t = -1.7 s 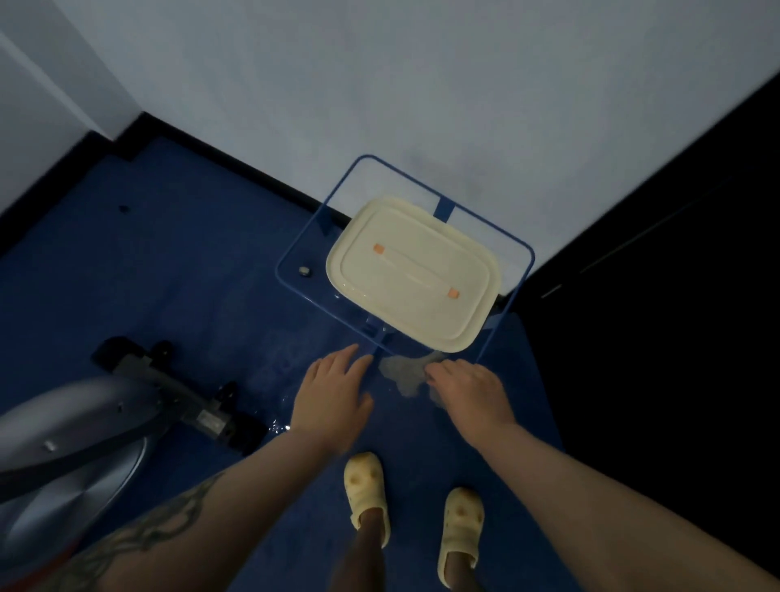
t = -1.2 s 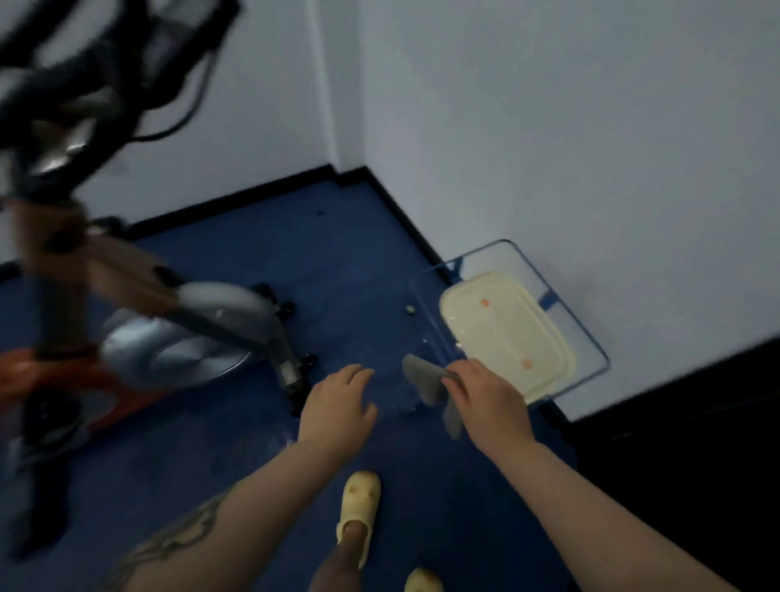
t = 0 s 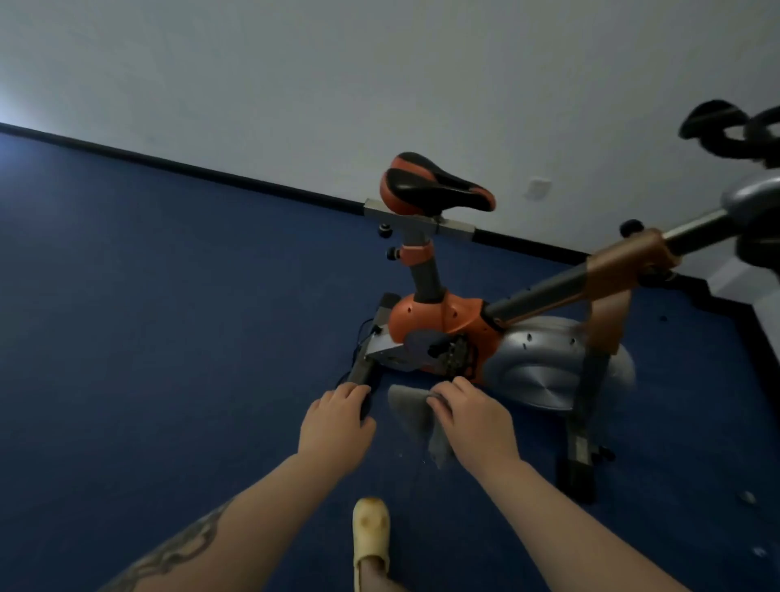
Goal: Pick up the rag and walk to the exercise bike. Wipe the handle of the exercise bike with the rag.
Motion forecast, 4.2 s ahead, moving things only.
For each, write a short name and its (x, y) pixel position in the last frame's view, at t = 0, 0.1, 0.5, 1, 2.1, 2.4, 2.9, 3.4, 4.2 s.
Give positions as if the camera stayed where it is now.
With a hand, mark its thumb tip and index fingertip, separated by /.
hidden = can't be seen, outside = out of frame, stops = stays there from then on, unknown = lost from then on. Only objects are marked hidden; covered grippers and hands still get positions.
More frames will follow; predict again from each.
grey rag: (420, 415) (392, 379) (308, 273) (280, 210) (421, 121) (466, 120) (554, 132) (628, 135) (731, 115)
left hand: (371, 409)/(370, 379) (347, 379)/(348, 353) (272, 285)/(276, 266) (244, 201)/(255, 192) (412, 106)/(425, 107) (467, 108)/(483, 111) (555, 123)/(573, 127) (642, 129)/(665, 133) (734, 103)/(753, 113)
right hand: (430, 394)/(432, 397) (400, 360)/(404, 364) (315, 261)/(320, 267) (289, 199)/(293, 208) (428, 115)/(429, 125) (476, 115)/(475, 124) (564, 127)/(558, 136) (635, 133)/(625, 136) (709, 117)/(731, 118)

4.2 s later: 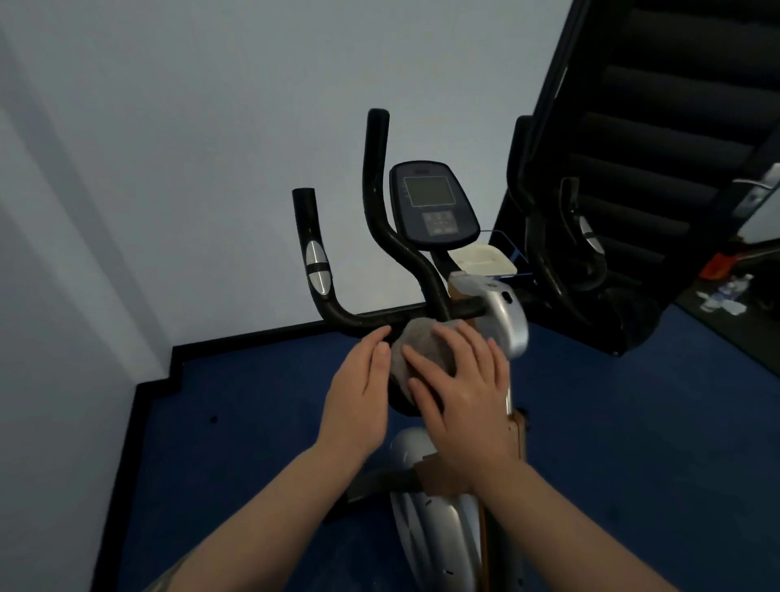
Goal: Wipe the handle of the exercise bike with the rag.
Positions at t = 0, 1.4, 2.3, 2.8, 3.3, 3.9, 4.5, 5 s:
grey rag: (422, 349) (412, 354) (412, 349) (417, 352) (430, 356) (391, 346) (409, 329) (436, 348)
left hand: (381, 345)/(391, 325) (381, 350)/(395, 327) (381, 354)/(393, 329) (381, 352)/(394, 327) (375, 355)/(381, 324) (356, 344)/(396, 337) (385, 325)/(405, 344) (381, 326)/(407, 337)
right hand: (417, 376)/(410, 349) (422, 360)/(411, 329) (424, 345)/(420, 313) (421, 361)/(415, 337) (416, 395)/(410, 382) (406, 352)/(394, 328) (415, 327)/(407, 315) (427, 335)/(441, 329)

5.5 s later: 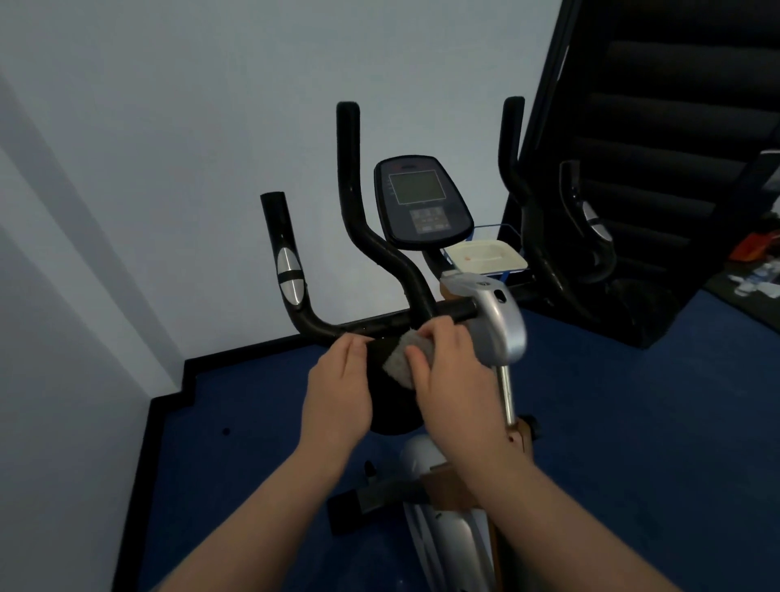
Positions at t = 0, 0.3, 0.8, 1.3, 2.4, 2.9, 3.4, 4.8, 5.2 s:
grey rag: (408, 356) (402, 355) (414, 365) (423, 370) (427, 372) (400, 335) (374, 349) (393, 356) (423, 373)
left hand: (354, 337)/(384, 345) (355, 336)/(383, 346) (356, 337)/(384, 345) (366, 343)/(392, 348) (367, 340)/(390, 351) (363, 341)/(387, 352) (371, 374)/(380, 360) (357, 343)/(389, 341) (360, 345)/(387, 347)
right hand: (409, 343)/(417, 338) (405, 340)/(408, 329) (416, 364)/(418, 334) (425, 377)/(439, 338) (433, 361)/(446, 340) (400, 328)/(398, 315) (369, 346)/(355, 342) (403, 341)/(396, 329) (427, 372)/(436, 341)

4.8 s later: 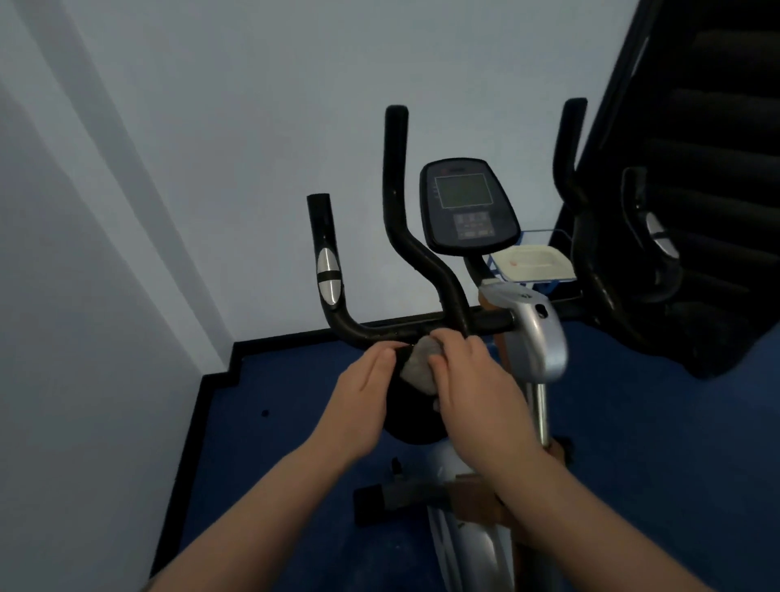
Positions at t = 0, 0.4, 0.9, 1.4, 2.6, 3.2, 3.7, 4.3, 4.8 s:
grey rag: (422, 365) (451, 385) (451, 378) (425, 358) (409, 363) (425, 365) (456, 384) (439, 370) (420, 362)
left hand: (387, 349)/(419, 349) (390, 351)/(416, 355) (392, 349)/(418, 356) (394, 364)/(410, 356) (407, 393)/(393, 387) (398, 339)/(422, 353) (398, 340)/(421, 357) (392, 350)/(416, 352) (393, 380)/(404, 355)
right hand: (433, 351)/(427, 338) (455, 385)/(468, 354) (459, 374)/(472, 350) (430, 344)/(439, 335) (409, 356)/(411, 345) (431, 352)/(427, 332) (470, 382)/(485, 355) (439, 366)/(438, 337) (416, 359)/(418, 349)

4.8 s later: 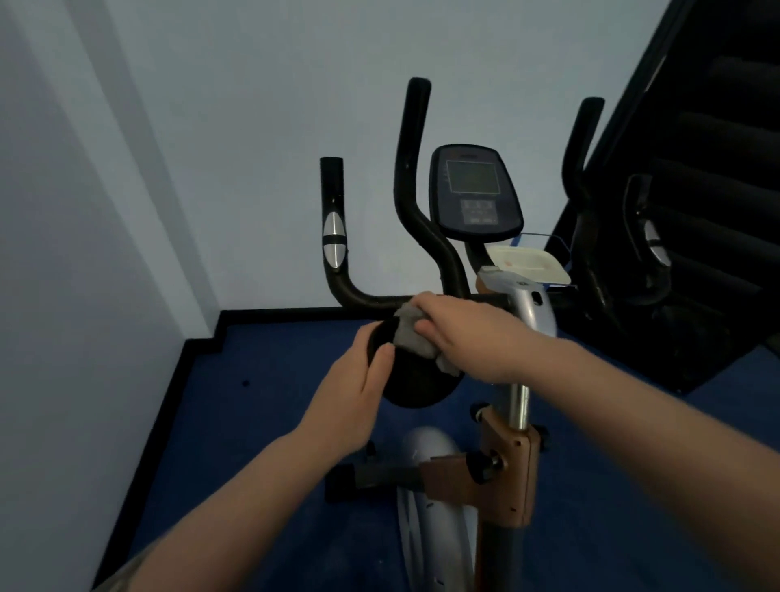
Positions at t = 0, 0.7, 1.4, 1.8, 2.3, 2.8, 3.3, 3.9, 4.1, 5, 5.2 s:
grey rag: (416, 332) (388, 331) (389, 339) (407, 334) (425, 333) (439, 352) (426, 319) (483, 245) (458, 280) (475, 351) (472, 277)
left hand: (389, 343)/(402, 322) (406, 365)/(396, 349) (408, 377)/(396, 329) (402, 343)/(401, 320) (401, 309)/(422, 320) (400, 310)/(424, 321) (401, 307)/(422, 331) (428, 291)/(437, 298) (437, 288)/(429, 297) (408, 308)/(414, 314) (410, 308)/(413, 316)
right hand: (413, 328)/(414, 320) (375, 319)/(373, 320) (377, 326)/(356, 320) (408, 322)/(402, 303) (432, 322)/(435, 301) (442, 355)/(469, 330) (437, 311)/(446, 304) (488, 240)/(482, 219) (463, 292)/(457, 270) (466, 358)/(461, 330) (481, 275)/(473, 252)

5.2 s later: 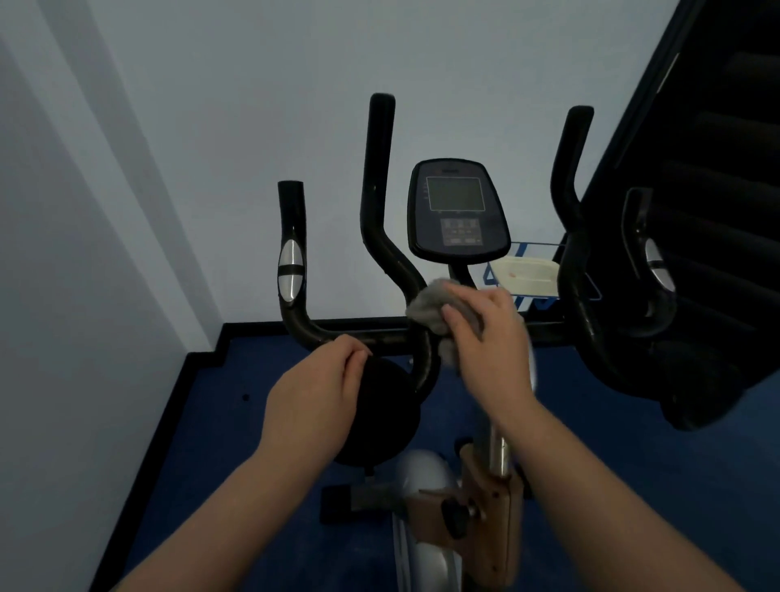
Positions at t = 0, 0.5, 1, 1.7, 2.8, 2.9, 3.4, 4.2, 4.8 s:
grey rag: (438, 311) (407, 297) (408, 272) (391, 265) (364, 192) (371, 224) (413, 318) (429, 343) (427, 358)
right hand: (447, 309)/(438, 284) (407, 288)/(407, 276) (413, 269)/(408, 251) (388, 259)/(375, 261) (360, 198)/(350, 190) (366, 232)/(349, 222) (407, 336)/(396, 315) (423, 357)/(413, 329) (429, 371)/(421, 348)

